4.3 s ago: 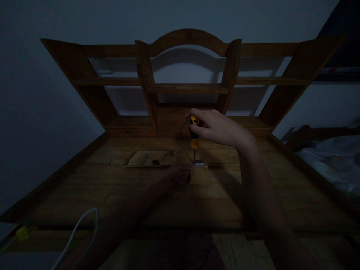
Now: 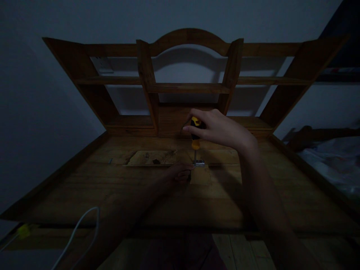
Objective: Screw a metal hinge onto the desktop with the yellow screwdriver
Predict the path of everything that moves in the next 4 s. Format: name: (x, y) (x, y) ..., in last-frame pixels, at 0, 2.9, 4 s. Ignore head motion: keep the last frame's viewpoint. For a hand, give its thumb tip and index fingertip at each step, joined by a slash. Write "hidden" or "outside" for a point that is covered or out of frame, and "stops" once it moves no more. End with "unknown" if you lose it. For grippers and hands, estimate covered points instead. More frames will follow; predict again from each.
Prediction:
right hand: (188, 129)/(189, 124) (192, 127)/(191, 124) (188, 122)/(197, 124)

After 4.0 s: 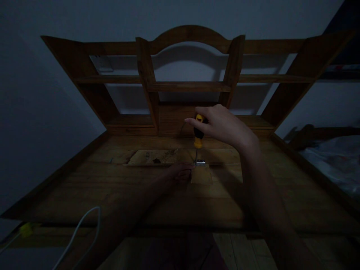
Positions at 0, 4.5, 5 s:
yellow and black screwdriver: (198, 138) (254, 126) (262, 127)
left hand: (194, 167)/(190, 171) (113, 160)/(110, 159) (145, 161)/(144, 163)
right hand: (188, 121)/(198, 123) (254, 96)/(254, 107) (267, 93)/(269, 107)

